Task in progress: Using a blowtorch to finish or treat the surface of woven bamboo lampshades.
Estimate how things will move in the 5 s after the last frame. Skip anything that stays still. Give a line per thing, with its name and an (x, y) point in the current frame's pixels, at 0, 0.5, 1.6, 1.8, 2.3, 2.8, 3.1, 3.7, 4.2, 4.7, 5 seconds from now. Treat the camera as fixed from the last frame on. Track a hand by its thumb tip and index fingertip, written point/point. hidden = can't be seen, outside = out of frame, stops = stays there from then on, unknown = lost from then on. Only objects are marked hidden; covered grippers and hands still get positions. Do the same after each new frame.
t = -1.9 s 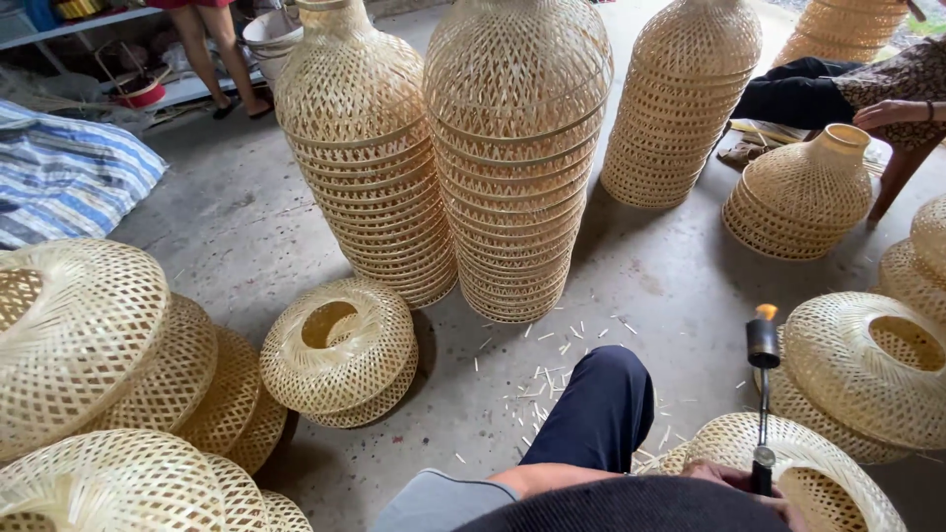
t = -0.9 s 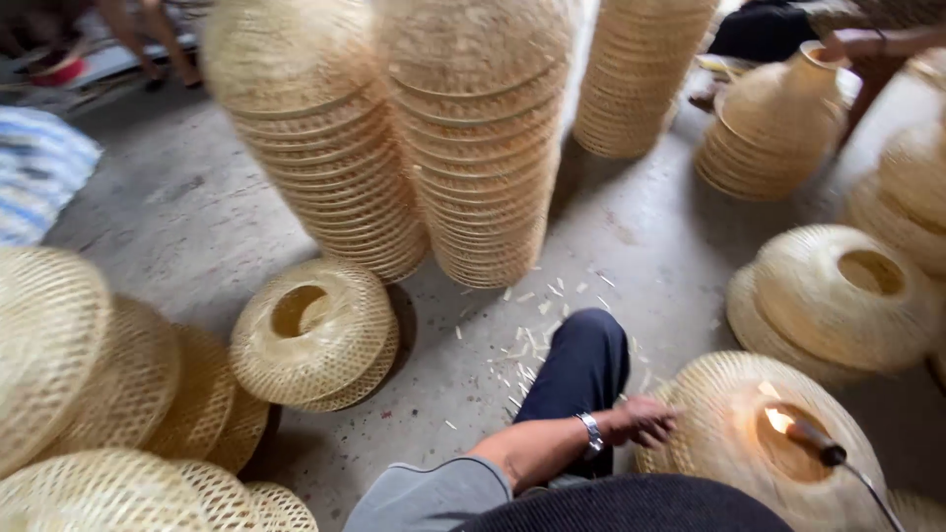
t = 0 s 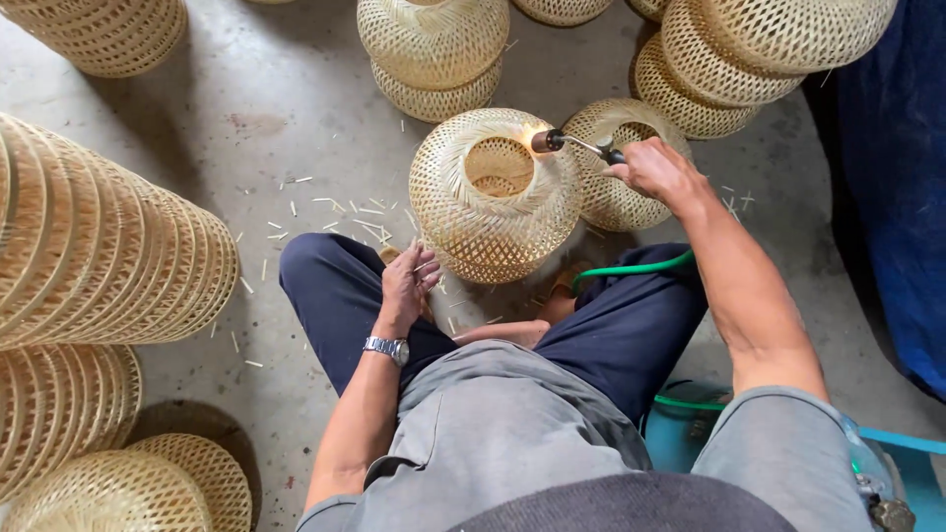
gas blowtorch with green hose: (588, 148) (591, 143) (590, 177) (595, 176) (615, 180) (596, 170) (600, 175) (608, 195) (621, 175) (589, 155) (531, 141)
round woven bamboo lampshade: (495, 188) (492, 202) (478, 217) (480, 216) (473, 206) (476, 210) (476, 213) (474, 208) (484, 206) stops
left hand: (414, 246)/(424, 249) (527, 262)/(515, 213) (487, 276)/(480, 235) (504, 275)/(494, 225) (485, 260)/(482, 228) (486, 276)/(485, 228) (506, 272)/(492, 232) (502, 267)/(491, 226) (501, 271)/(496, 218) (497, 271)/(501, 224) (493, 273)/(496, 220)
right hand: (605, 171)/(633, 167) (609, 170)/(637, 172) (622, 198)/(639, 192) (624, 196)/(645, 192) (635, 207)/(661, 203) (620, 197)/(640, 192) (622, 201)/(646, 201) (639, 214)/(661, 222) (644, 197)/(666, 210) (609, 181)/(635, 181) (548, 168)/(577, 166)

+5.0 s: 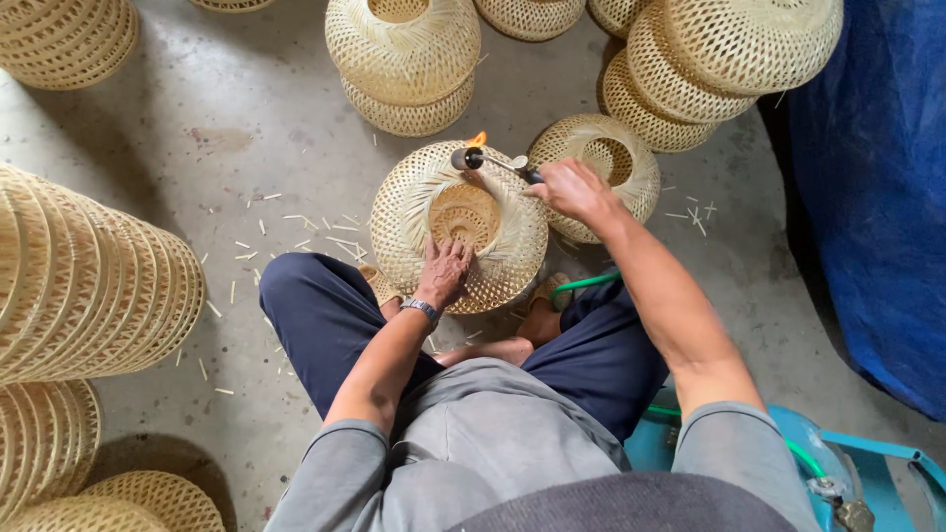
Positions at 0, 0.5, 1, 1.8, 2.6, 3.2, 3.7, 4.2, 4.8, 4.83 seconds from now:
gas blowtorch with green hose: (506, 166) (514, 176) (488, 204) (539, 182) (548, 151) (562, 145) (577, 138) (561, 141) (545, 188) (546, 189)
round woven bamboo lampshade: (460, 225) (451, 226) (433, 214) (444, 96) (450, 67) (476, 56) (485, 63) (493, 65) (533, 93) (533, 94)
left hand: (467, 295)/(470, 242) (460, 293)/(459, 239) (493, 252)/(484, 220) (477, 223)/(469, 209) (484, 196)/(492, 177) (465, 196)/(467, 186) (485, 191)/(484, 185) (487, 196)/(481, 189) (462, 208)/(466, 190) (462, 208)/(467, 189)
right hand: (524, 195)/(553, 191) (540, 211)/(556, 206) (525, 258)/(530, 223) (562, 209)/(563, 213) (574, 193)/(587, 185) (600, 194)/(603, 186) (611, 205)/(621, 178) (603, 199)/(605, 182) (582, 229)/(594, 214) (577, 234)/(590, 216)

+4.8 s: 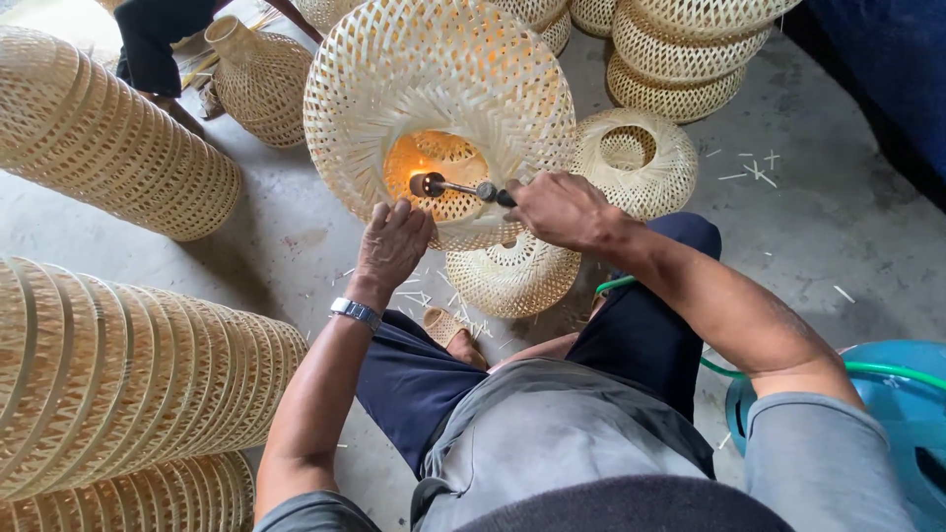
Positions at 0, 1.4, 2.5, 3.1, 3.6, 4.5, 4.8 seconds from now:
gas blowtorch with green hose: (467, 189) (451, 174) (463, 166) (457, 175) (448, 155) (447, 173) (470, 175)
round woven bamboo lampshade: (440, 123) (459, 153) (423, 203) (361, 194) (370, 165) (372, 159) (377, 152)
left hand: (423, 231)/(422, 215) (455, 245)/(446, 232) (481, 244)/(477, 206) (470, 228)/(464, 229) (452, 248)/(440, 241) (430, 258)/(421, 254) (426, 256)/(419, 247)
right hand: (505, 214)/(520, 196) (488, 207)/(494, 198) (511, 190)/(510, 166) (501, 189)/(500, 172) (491, 161)/(499, 168) (493, 181)/(502, 184) (499, 193)/(511, 192)

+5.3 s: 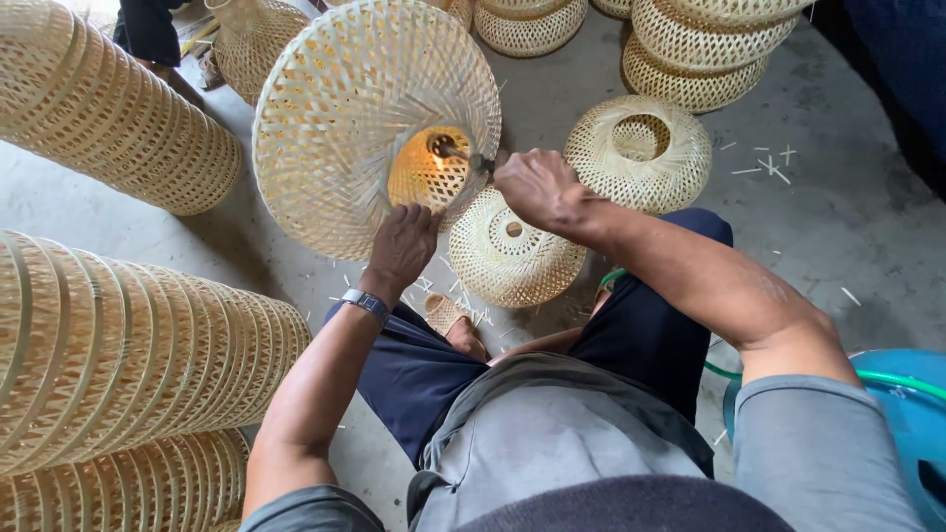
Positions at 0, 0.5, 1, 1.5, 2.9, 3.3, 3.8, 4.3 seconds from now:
gas blowtorch with green hose: (470, 158) (457, 149) (438, 180) (465, 189) (455, 151) (441, 150) (452, 133) (466, 161)
round woven bamboo lampshade: (377, 130) (385, 126) (406, 128) (436, 113) (437, 206) (415, 175) (403, 163) (407, 133)
left hand: (430, 231)/(435, 211) (431, 232)/(445, 209) (433, 241)/(446, 216) (427, 241)/(425, 224) (461, 237)/(465, 204) (463, 244)/(472, 214) (461, 239)/(470, 212) (449, 236)/(461, 221)
right hand: (518, 174)/(529, 188) (497, 163)/(509, 158) (479, 193)/(480, 186) (496, 197)/(509, 187) (509, 168)/(494, 140) (500, 162)/(485, 132) (499, 154)/(505, 132) (517, 158)/(512, 140)

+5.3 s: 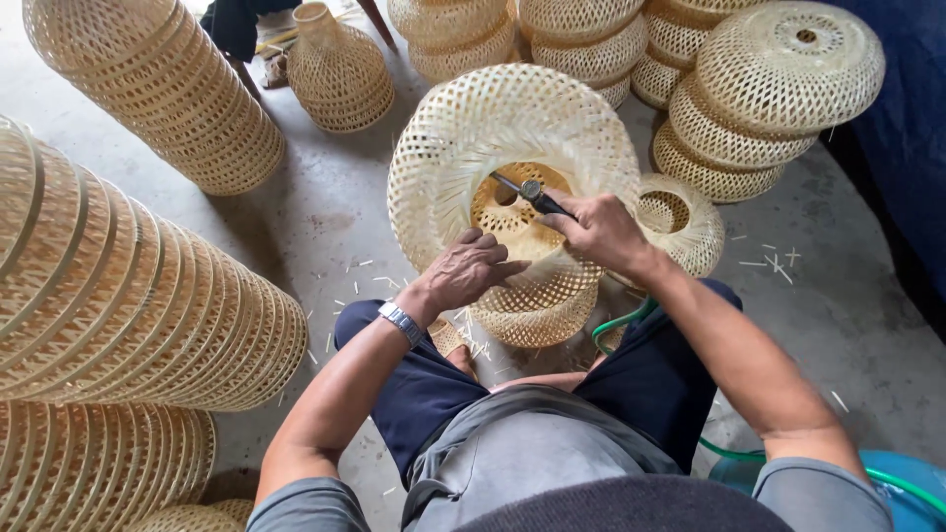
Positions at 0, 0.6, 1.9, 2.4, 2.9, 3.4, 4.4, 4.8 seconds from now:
gas blowtorch with green hose: (523, 191) (513, 209) (545, 237) (539, 246) (517, 271) (533, 254) (532, 253) (519, 273)
round woven bamboo lampshade: (513, 177) (433, 171) (388, 185) (355, 151) (346, 172) (355, 182) (334, 142) (338, 151)
left hand: (503, 282)/(525, 264) (490, 245)/(496, 227) (323, 176)/(345, 149) (291, 178)/(312, 155) (271, 169)/(295, 138) (271, 178)/(293, 153) (280, 180)/(292, 152) (278, 185)/(297, 154)
right hand: (545, 225)/(537, 207) (559, 250)/(567, 230) (585, 297)/(582, 273) (583, 306)/(585, 291) (566, 322)/(566, 305) (571, 311)/(572, 296) (572, 320)/(571, 299) (570, 327)/(567, 310)

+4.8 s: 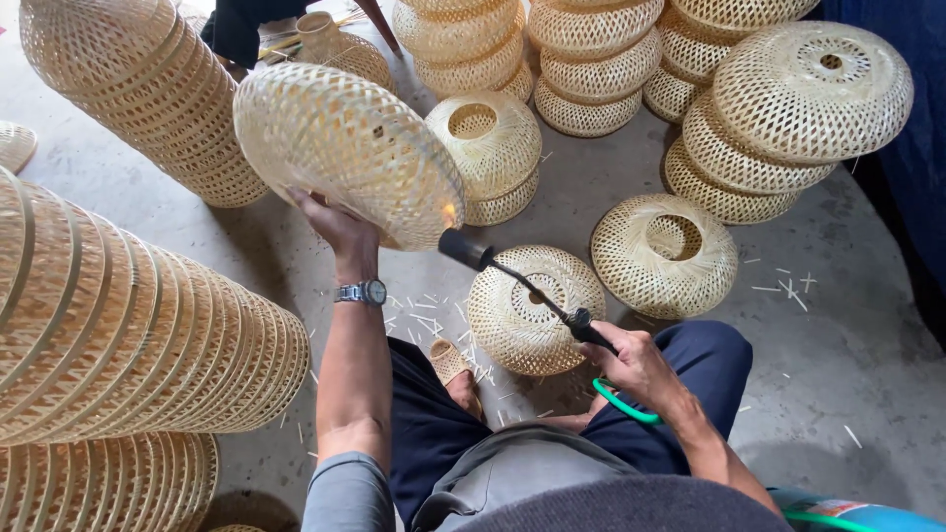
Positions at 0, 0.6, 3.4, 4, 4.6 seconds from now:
gas blowtorch with green hose: (532, 288) (537, 282) (548, 270) (537, 265) (537, 282)
round woven bamboo lampshade: (349, 155) (341, 146) (416, 222) (361, 194) (368, 181)
left hand: (288, 190)/(308, 157) (282, 201)/(303, 166) (384, 187)/(402, 170) (305, 204)/(325, 172) (313, 215)/(353, 194)
right hand: (584, 346)/(580, 328) (590, 342)/(586, 321) (597, 335)/(598, 320) (586, 323)/(584, 307) (582, 342)/(580, 319)

